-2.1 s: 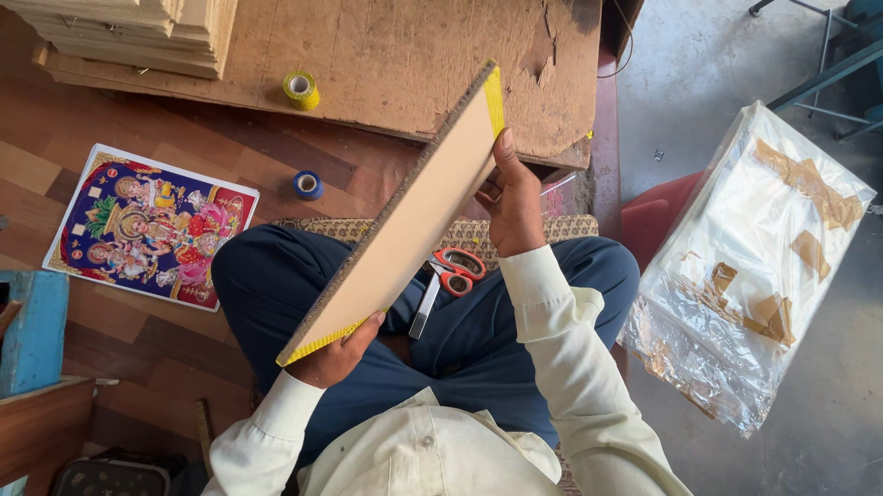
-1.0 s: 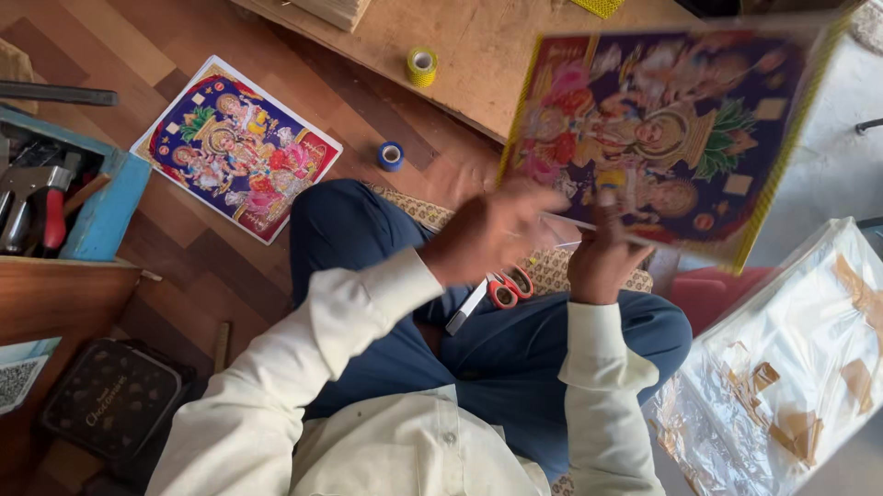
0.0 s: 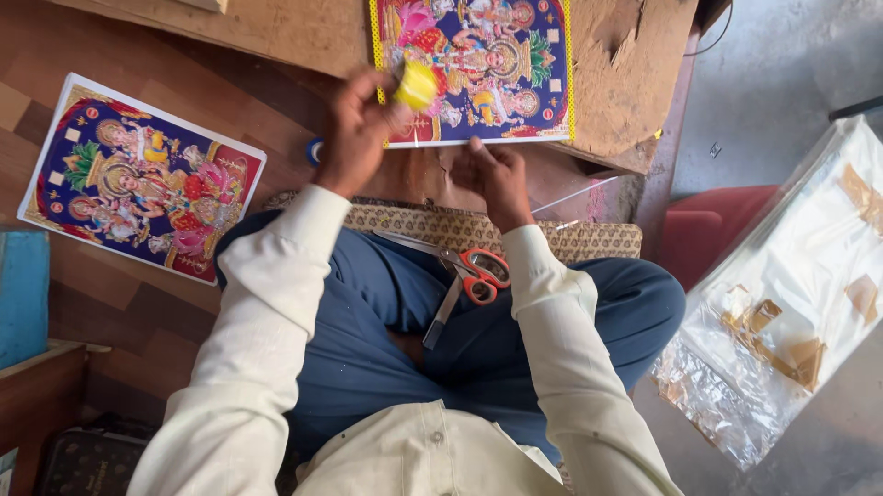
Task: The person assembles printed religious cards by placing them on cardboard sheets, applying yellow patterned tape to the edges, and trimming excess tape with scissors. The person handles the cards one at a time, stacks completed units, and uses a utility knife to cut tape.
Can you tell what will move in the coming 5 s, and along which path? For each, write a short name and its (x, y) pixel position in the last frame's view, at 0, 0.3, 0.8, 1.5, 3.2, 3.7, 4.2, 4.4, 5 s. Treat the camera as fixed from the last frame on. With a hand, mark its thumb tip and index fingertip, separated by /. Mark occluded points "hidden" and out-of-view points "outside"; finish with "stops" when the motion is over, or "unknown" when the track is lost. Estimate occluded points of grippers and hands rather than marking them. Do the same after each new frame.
yellow patterned tape roll: (413, 85) (467, 177) (471, 204) (467, 201) outside outside (486, 215) (472, 196) (386, 166)
left hand: (404, 109)/(396, 81) (451, 193)/(460, 171) (460, 218)/(458, 200) (449, 207)/(449, 177) unknown
right hand: (474, 146)/(465, 155) (507, 173)/(489, 170) (477, 217)/(483, 187) (483, 194)/(485, 195) outside (540, 455)/(551, 458) (507, 212)/(508, 209) (497, 190)/(496, 190) (551, 146)/(555, 152)

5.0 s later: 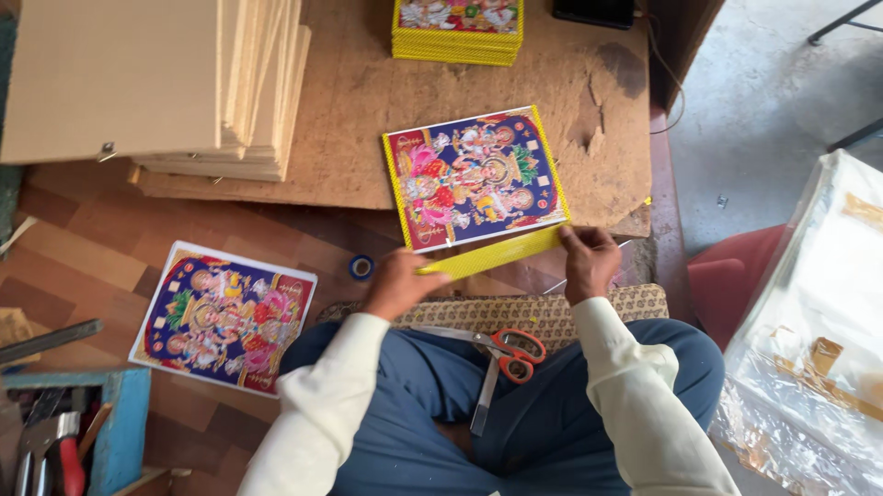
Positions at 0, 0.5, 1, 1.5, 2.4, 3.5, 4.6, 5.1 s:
yellow patterned tape roll: (418, 273) (399, 270) (400, 265) (403, 274) (398, 266) (395, 267) (399, 269) (404, 271)
left hand: (447, 280)/(424, 278) (423, 259)/(399, 261) (419, 253)/(410, 252) (427, 271)/(406, 262) (415, 252)/(405, 248) (417, 250)/(414, 249) (413, 249)/(415, 251) (419, 250)/(421, 250)
right hand: (560, 231)/(565, 236) (573, 220)/(577, 229) (571, 218)/(580, 229) (568, 216)/(578, 225) (569, 216)/(579, 230) (496, 242)/(500, 219) (533, 240)/(554, 203) (508, 366)/(499, 343)

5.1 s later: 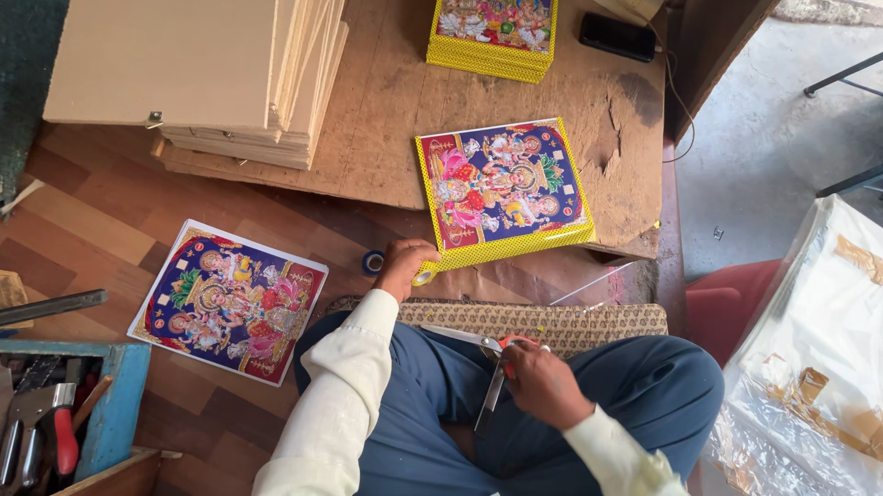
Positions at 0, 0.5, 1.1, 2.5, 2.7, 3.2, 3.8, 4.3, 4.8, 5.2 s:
deity picture board with yellow taped edges: (504, 187) (504, 187) (504, 187) (504, 187) (504, 187) (516, 202) (568, 191) (507, 255) (521, 256) (524, 255)
yellow patterned tape roll: (424, 271) (428, 273) (425, 274) (379, 168) (376, 171) stops
orange-handled scissors: (497, 349) (497, 347) (456, 324) (496, 346) (495, 340) (495, 348) stops
left hand: (439, 253)/(440, 253) (440, 250)/(441, 254) (439, 249)/(439, 253) (395, 177)/(370, 129) (397, 174)/(368, 140) (465, 231)/(462, 226) (462, 232)/(403, 192) (443, 231)/(431, 205) (444, 221)/(439, 213) (443, 217)/(445, 222)
right hand: (517, 372)/(509, 350) (512, 361)/(522, 339) (460, 336)/(445, 333) (517, 370)/(506, 359) (510, 362)/(502, 350) (549, 243)/(531, 238) (587, 232)/(588, 213) (534, 244)/(523, 238) (602, 279)/(606, 245) (612, 251)/(602, 255)

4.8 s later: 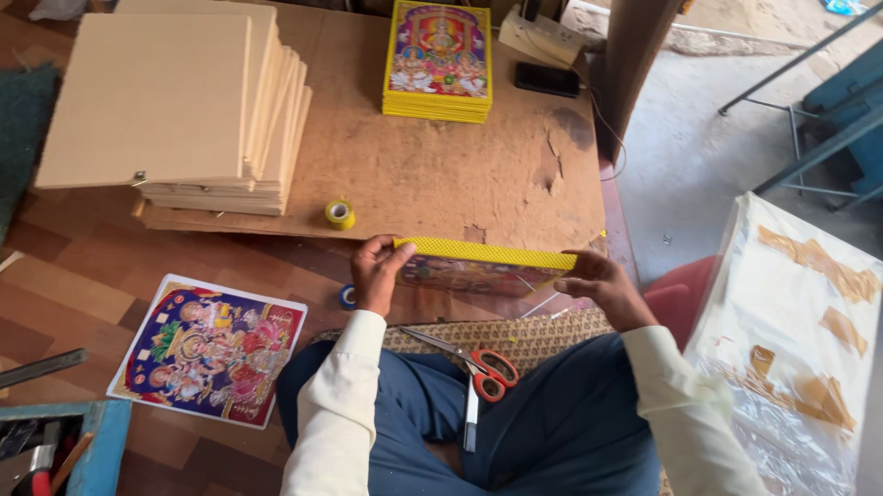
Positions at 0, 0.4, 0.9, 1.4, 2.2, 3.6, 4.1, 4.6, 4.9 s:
deity picture board with yellow taped edges: (480, 267) (482, 267) (475, 272) (468, 270) (464, 275) (481, 268) (478, 265) (473, 227) (461, 233)
left hand: (410, 247)/(405, 240) (409, 243)/(410, 247) (408, 243)/(408, 251) (408, 243)/(408, 254) (400, 239)/(390, 239) (420, 257)/(406, 244) (409, 247)/(399, 232) (379, 163)/(381, 164) (405, 218)/(369, 200)
right hand: (558, 283)/(559, 252) (564, 258)/(557, 263) (562, 260)/(557, 263) (479, 266)/(492, 246) (471, 252)/(482, 257) (549, 267)/(554, 256) (538, 253)/(549, 251) (551, 252)/(536, 271) (549, 252)/(531, 262)

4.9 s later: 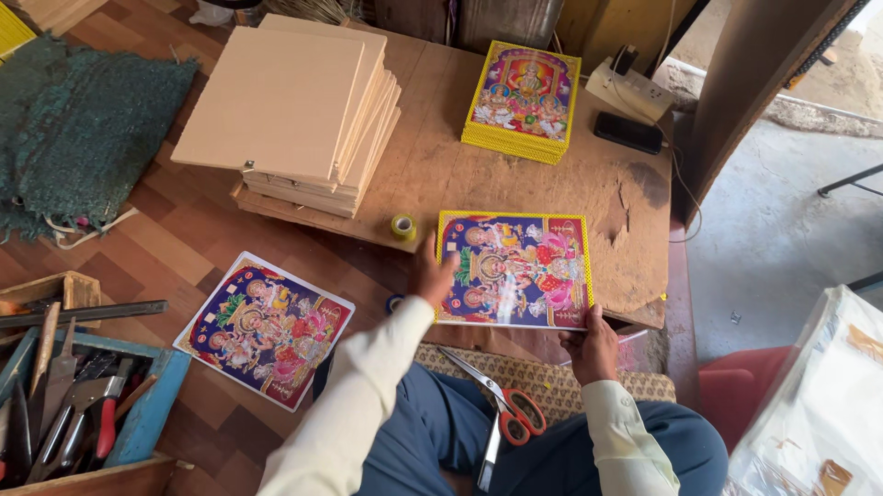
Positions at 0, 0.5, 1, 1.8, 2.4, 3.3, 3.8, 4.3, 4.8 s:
yellow patterned tape roll: (403, 227) (403, 227) (404, 229) (507, 346) (476, 343) (419, 309) stops
left hand: (462, 245)/(432, 221) (447, 285)/(446, 291) (417, 239)/(405, 219) (499, 356)/(498, 343) (490, 354)/(471, 339) (441, 307)/(430, 304) stops
right hand: (601, 307)/(580, 313) (590, 309)/(577, 311) (588, 302)/(574, 307) (524, 349)/(519, 338) (547, 335)/(546, 338) (587, 323)/(584, 330) stops

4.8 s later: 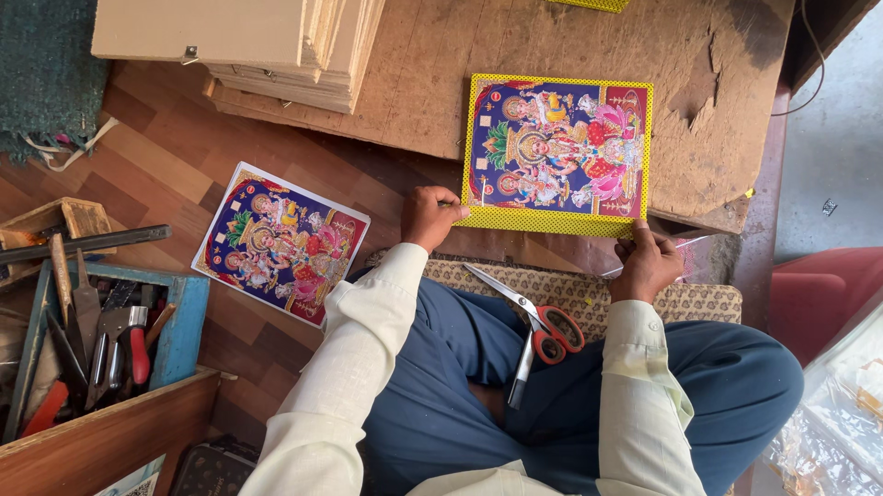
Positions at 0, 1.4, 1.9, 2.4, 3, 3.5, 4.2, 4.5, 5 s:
yellow patterned tape roll: (448, 212) (442, 221) (449, 221) (453, 224) (466, 221) (476, 223) (479, 229) (480, 229) (463, 170)
orange-handled scissors: (537, 318) (537, 318) (537, 318) (537, 318) (534, 314) (525, 329) (504, 281) (503, 282) (507, 310)
left hand: (467, 209)/(458, 208) (464, 213)/(459, 209) (471, 212)/(467, 208) (472, 212)/(472, 210) (483, 202)/(483, 204) (496, 202)/(497, 204) (500, 206)/(498, 208) (499, 207)/(497, 209) (468, 175)/(464, 155)
right hand: (642, 221)/(638, 229) (643, 220)/(644, 217) (553, 234)/(578, 200) (550, 257)/(603, 209) (547, 335)/(553, 312) (513, 353)/(522, 323) (497, 292)/(490, 284) (492, 296)/(490, 283) (499, 330)/(512, 297)

